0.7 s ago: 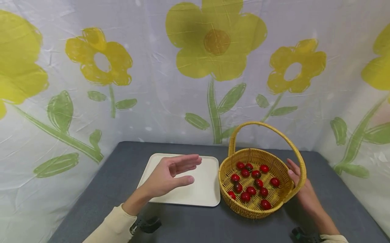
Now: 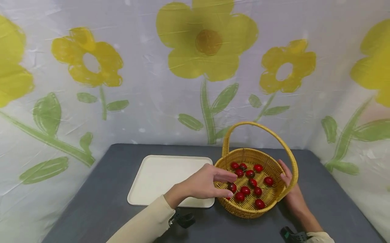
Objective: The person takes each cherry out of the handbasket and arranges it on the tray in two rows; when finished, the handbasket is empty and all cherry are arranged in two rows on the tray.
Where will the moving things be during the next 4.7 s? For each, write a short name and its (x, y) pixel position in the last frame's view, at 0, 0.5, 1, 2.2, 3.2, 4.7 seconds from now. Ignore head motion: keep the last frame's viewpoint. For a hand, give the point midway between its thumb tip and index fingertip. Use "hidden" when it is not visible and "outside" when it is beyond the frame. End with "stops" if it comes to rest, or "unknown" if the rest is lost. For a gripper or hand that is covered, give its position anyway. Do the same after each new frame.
red cherry: (260, 204) (260, 204) (260, 204) (261, 184) (193, 170) (209, 173)
left hand: (230, 185) (240, 192) (255, 200) (255, 182) (190, 170) (206, 171)

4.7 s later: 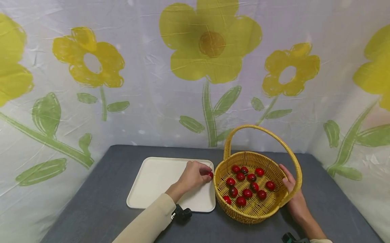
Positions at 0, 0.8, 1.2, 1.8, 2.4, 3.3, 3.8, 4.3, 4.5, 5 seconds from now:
red cherry: (247, 193) (247, 193) (247, 193) (247, 193) (247, 193) (255, 197) (256, 185) (234, 180) (216, 177) (187, 175)
left hand: (207, 174) (209, 170) (230, 187) (249, 193) (246, 197) (252, 197) (253, 183) (231, 178) (214, 176) (185, 174)

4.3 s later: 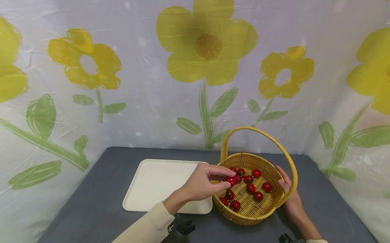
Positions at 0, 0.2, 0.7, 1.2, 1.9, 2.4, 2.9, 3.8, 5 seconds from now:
red cherry: (231, 181) (213, 178) (183, 177) (192, 175) (196, 178) stops
left hand: (228, 179) (211, 177) (182, 176) (190, 175) (194, 177) (194, 176) (192, 175) (217, 191) (235, 203)

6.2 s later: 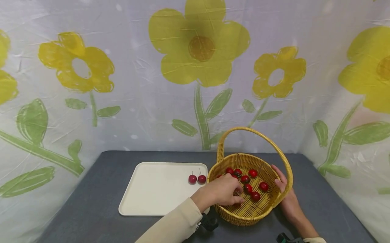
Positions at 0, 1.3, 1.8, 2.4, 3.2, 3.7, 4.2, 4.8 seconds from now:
red cherry: hidden (247, 203) (239, 187) (205, 184) (174, 179) (182, 176) (184, 178) (184, 179)
left hand: (237, 197) (242, 203) (237, 185) (202, 183) (171, 179) (179, 176) stops

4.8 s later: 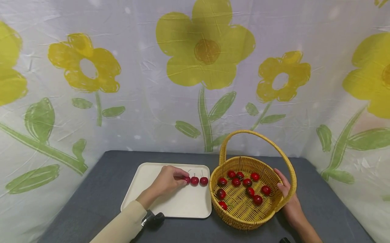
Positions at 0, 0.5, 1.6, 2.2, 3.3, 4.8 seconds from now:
dark red cherry: (221, 194) (221, 194) hidden hidden (240, 202) (180, 184)
left hand: (184, 179) (184, 176) (227, 189) (217, 195) (237, 204) (178, 182)

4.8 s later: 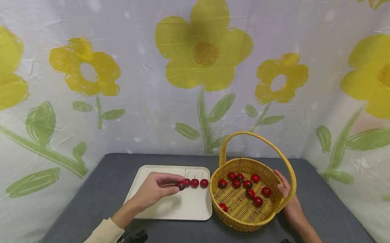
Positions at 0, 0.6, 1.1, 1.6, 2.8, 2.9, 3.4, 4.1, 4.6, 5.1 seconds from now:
dark red cherry: (180, 186) (174, 181) stops
bright red cherry: (223, 207) (223, 207) (223, 207) (223, 207) (223, 207) (223, 207) (226, 202) (231, 193) (206, 182) (167, 178)
left hand: (178, 183) (172, 181) (175, 180) (173, 178) (223, 203) (223, 204) (223, 208) (229, 192) (202, 180) (165, 177)

